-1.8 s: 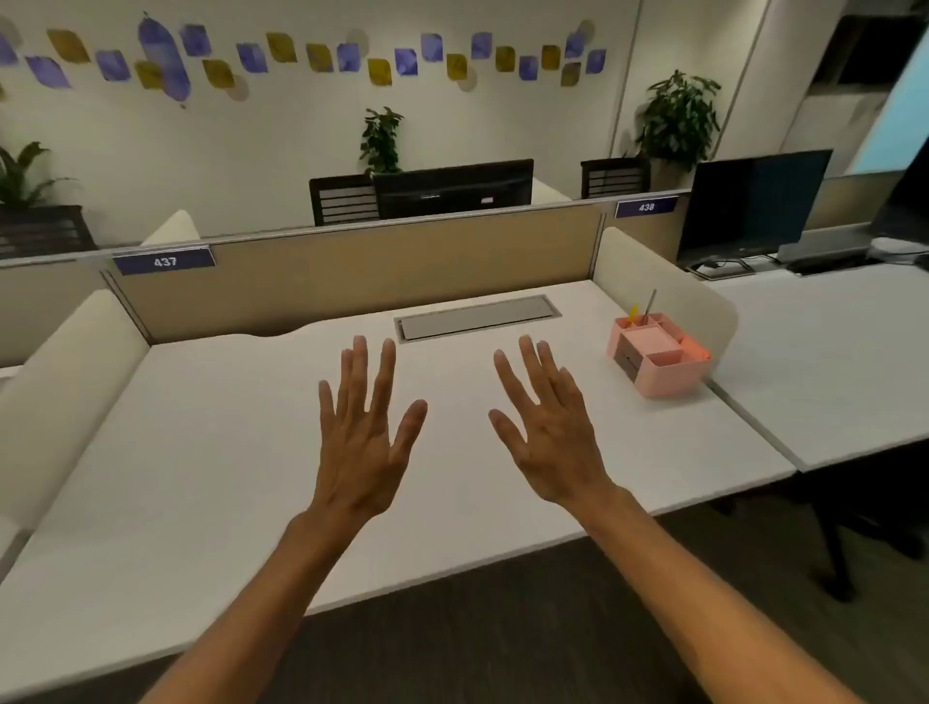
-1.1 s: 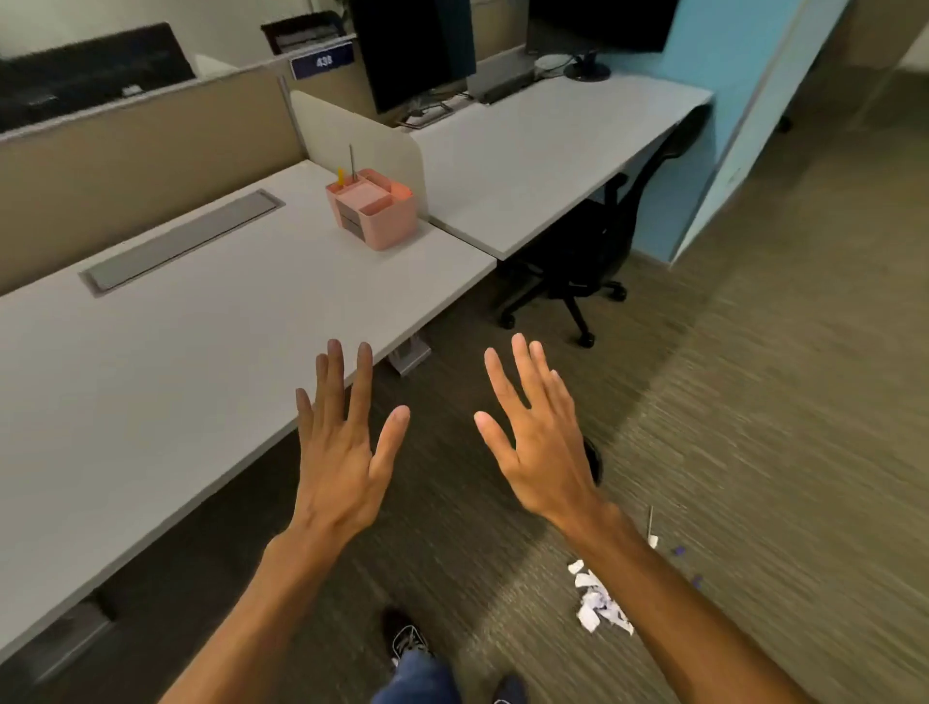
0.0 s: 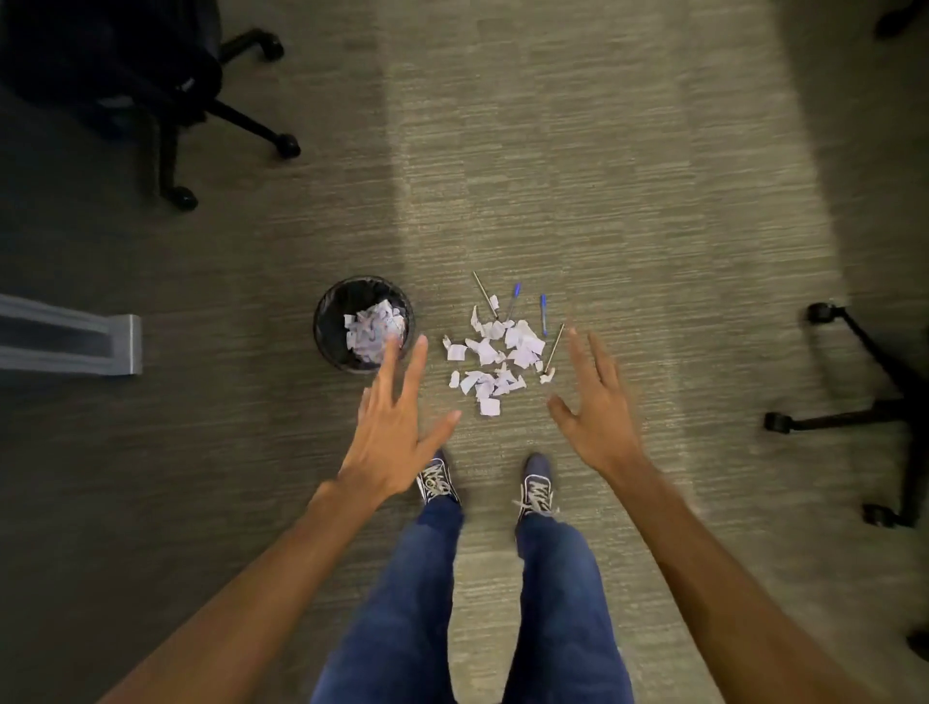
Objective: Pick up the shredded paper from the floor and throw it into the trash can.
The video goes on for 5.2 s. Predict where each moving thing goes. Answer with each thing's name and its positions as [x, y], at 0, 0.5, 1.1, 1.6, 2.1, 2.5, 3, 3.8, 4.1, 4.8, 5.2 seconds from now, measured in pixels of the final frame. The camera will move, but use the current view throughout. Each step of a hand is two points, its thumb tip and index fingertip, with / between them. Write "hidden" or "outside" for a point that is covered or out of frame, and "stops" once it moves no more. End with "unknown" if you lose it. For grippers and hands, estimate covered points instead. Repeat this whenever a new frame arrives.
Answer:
shredded white paper: [496, 360] [496, 360] [496, 360] [500, 358] [474, 357] [390, 332] [483, 341] [483, 341] [483, 378] [480, 377] [449, 353]
left hand: [460, 410]/[419, 336] [492, 416]/[471, 361] [468, 392]/[467, 366] [454, 384]/[460, 374] [437, 358]/[432, 349] [370, 345]/[366, 339] [339, 314]/[356, 318] [473, 396]/[461, 366] [484, 394]/[470, 376] [461, 381]/[463, 377] [437, 363]/[431, 357]
right hand: [553, 399]/[577, 331] [525, 414]/[533, 372] [508, 395]/[499, 367] [508, 382]/[501, 376] [465, 354]/[464, 350] [388, 338]/[386, 332] [381, 314]/[383, 318] [500, 389]/[502, 370] [492, 393]/[486, 367] [490, 374]/[492, 363] [454, 349]/[457, 338]

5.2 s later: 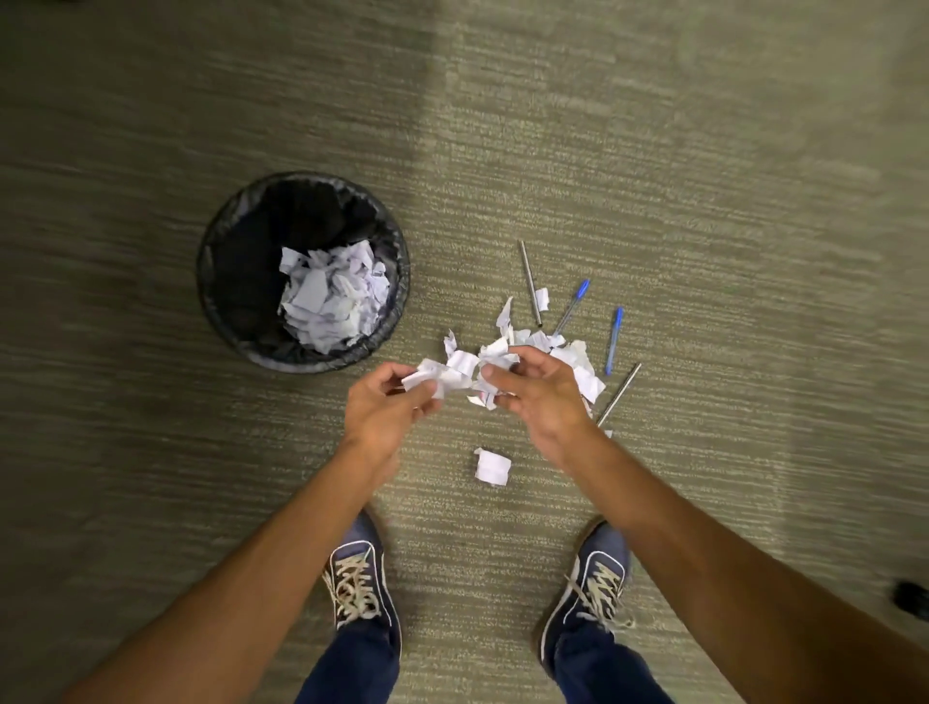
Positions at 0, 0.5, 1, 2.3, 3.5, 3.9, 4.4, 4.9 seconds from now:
shredded white paper: [462, 375] [331, 309] [550, 360] [550, 360] [429, 318] [339, 303] [557, 362] [557, 362]
left hand: [436, 392]/[430, 381] [294, 302]/[286, 294] [253, 257]/[280, 275] [468, 376]/[465, 343] [350, 323]/[342, 309] [254, 274]/[283, 291] [284, 283]/[316, 301] [444, 368]/[387, 316]
right hand: [482, 378]/[496, 356] [334, 298]/[342, 281] [348, 261]/[343, 269] [502, 392]/[517, 362] [400, 317]/[402, 310] [340, 285]/[344, 289] [391, 278]/[385, 304] [623, 375]/[610, 365]

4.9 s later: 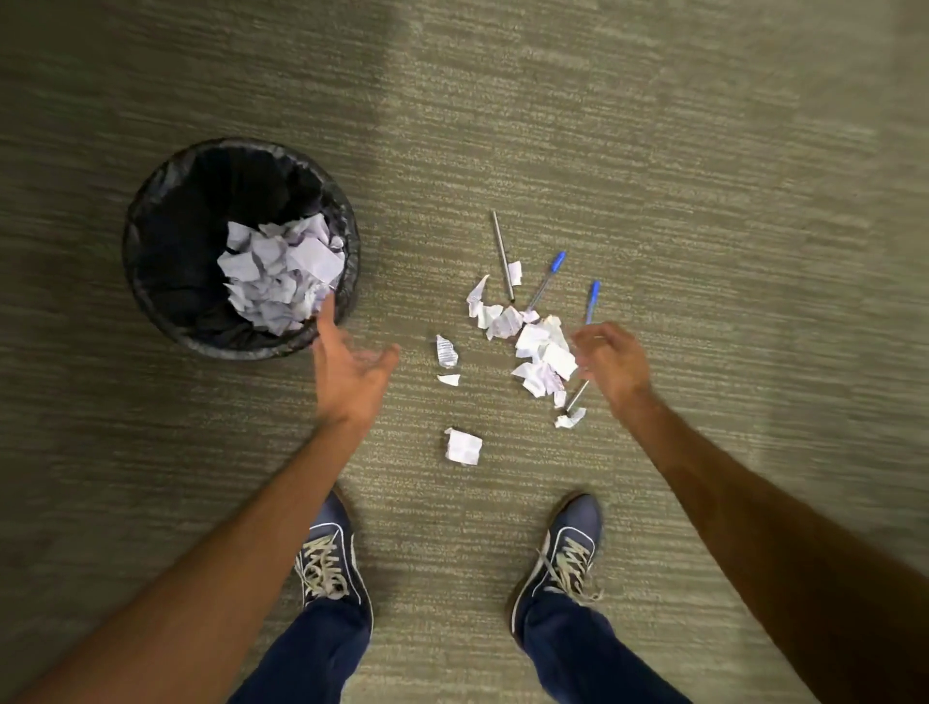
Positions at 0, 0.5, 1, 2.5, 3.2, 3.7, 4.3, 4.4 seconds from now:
shredded white paper: [528, 343] [528, 343] [526, 338] [522, 330] [522, 330] [522, 330] [512, 331] [514, 336]
left hand: [394, 349]/[328, 295] [468, 394]/[458, 337] [443, 374]/[449, 364] [203, 249]/[199, 257] [416, 356]/[391, 319] [503, 358]/[475, 299] [482, 324]/[480, 308] [480, 332]/[478, 319]
right hand: [587, 352]/[575, 342] [533, 402]/[541, 365] [534, 389]/[528, 378] [271, 248]/[278, 253] [476, 361]/[477, 350] [534, 376]/[568, 341] [544, 365]/[543, 353] [546, 367]/[547, 356]

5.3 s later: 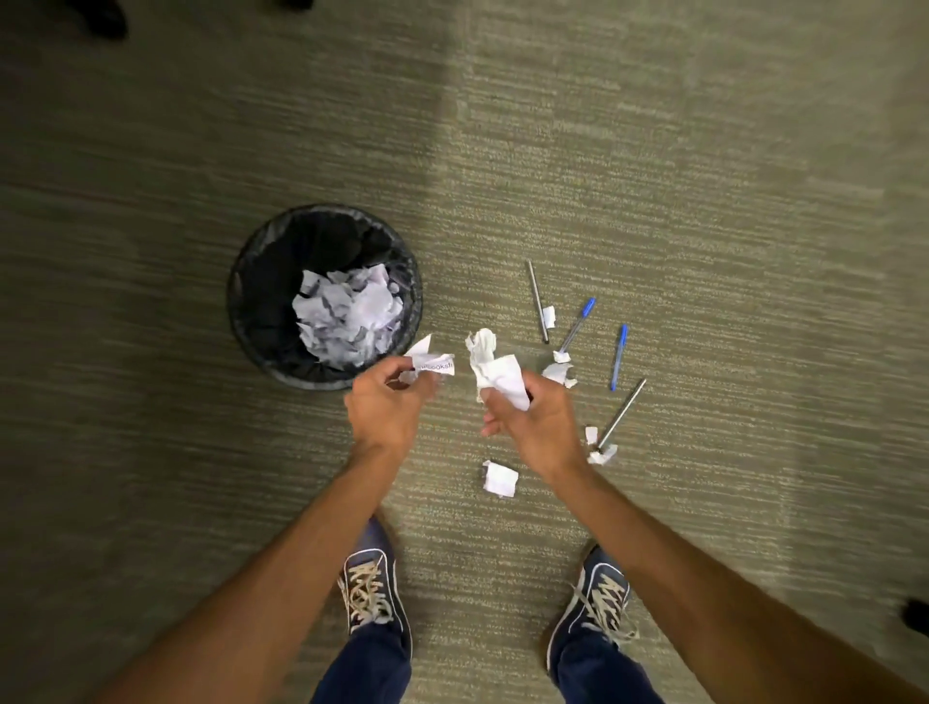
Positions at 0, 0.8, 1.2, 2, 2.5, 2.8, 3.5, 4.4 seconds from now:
shredded white paper: [491, 369] [369, 310] [559, 379] stops
square white paper scrap: [499, 479] [499, 479] [499, 479] [505, 466] [508, 458] [473, 413] [332, 335] [332, 335]
left hand: [437, 374]/[426, 370] [338, 311]/[323, 286] [483, 440]/[481, 402] [491, 484]/[520, 463] [520, 454]/[520, 444] [487, 410]/[479, 396] [304, 310]/[292, 296] [481, 472]/[483, 452]
right hand: [486, 394]/[485, 382] [371, 320]/[382, 294] [577, 438]/[583, 419] [588, 455]/[590, 433] [586, 463]/[584, 461] [548, 429]/[549, 423] [376, 332]/[373, 309] [506, 495]/[516, 470]

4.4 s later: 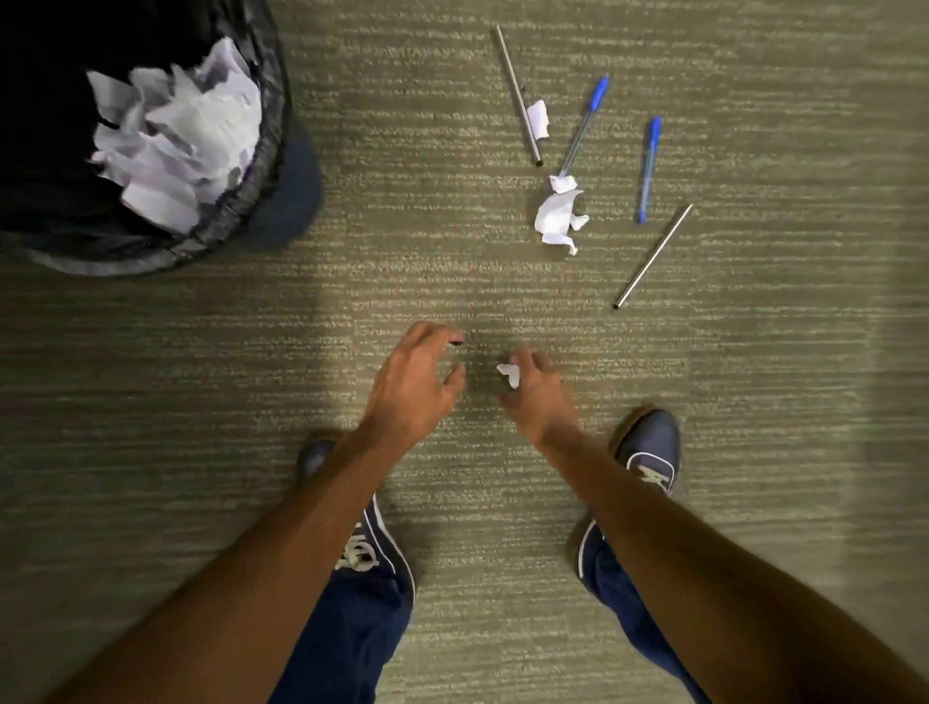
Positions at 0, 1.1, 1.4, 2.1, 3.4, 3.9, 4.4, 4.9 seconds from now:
shredded white paper: [557, 216] [557, 216] [553, 250] [421, 149] [176, 130] stops
left hand: [459, 367]/[459, 337] [511, 288]/[503, 281] [493, 291]/[482, 285] [296, 149]/[273, 135] [520, 168]/[508, 113] [539, 125]/[553, 105] [531, 136]/[531, 118] [489, 172]/[483, 135]
right hand: [503, 391]/[512, 355] [568, 257]/[557, 187] [579, 259]/[552, 229] [401, 174]/[408, 127] [579, 194]/[582, 169] [578, 196]/[565, 180] [561, 199]/[548, 171] [577, 190]/[567, 170]

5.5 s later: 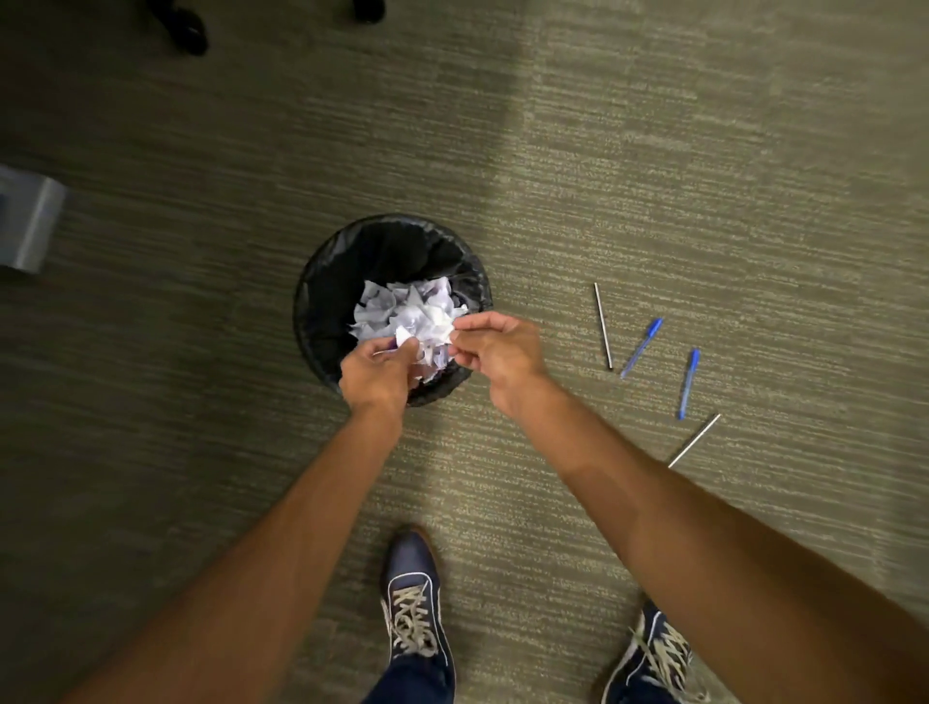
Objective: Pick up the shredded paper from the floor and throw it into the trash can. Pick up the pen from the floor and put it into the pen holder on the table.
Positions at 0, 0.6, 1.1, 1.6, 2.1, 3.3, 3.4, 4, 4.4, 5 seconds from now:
silver striped pencil: [694, 441] [694, 441] [694, 441] [663, 426] [563, 394] [574, 383] [573, 385] [570, 400] [564, 394] [561, 387]
silver striped pencil: [604, 327] [604, 327] [604, 327] [604, 327] [604, 327] [576, 383] [573, 383] [570, 398] [565, 393] [561, 385]
blue ballpoint pen: [688, 383] [688, 383] [688, 383] [688, 383] [688, 383] [688, 383] [688, 383] [681, 377] [642, 359] [663, 355]
left hand: [415, 343]/[402, 343] [465, 345]/[460, 319] [589, 456]/[598, 430] [613, 443]/[608, 430] [577, 404]/[575, 401] [591, 394]/[584, 390] [591, 394]/[582, 390] [586, 407]/[580, 404] [580, 401]/[574, 397] [579, 397]/[568, 392]
right hand: [453, 344]/[456, 333] [537, 379]/[529, 360] [665, 460]/[669, 469] [652, 453]/[652, 458] [604, 410]/[601, 413] [600, 423]/[598, 425] [617, 409]/[617, 422] [677, 384]/[684, 385] [636, 348]/[647, 351] [651, 365]/[655, 362]

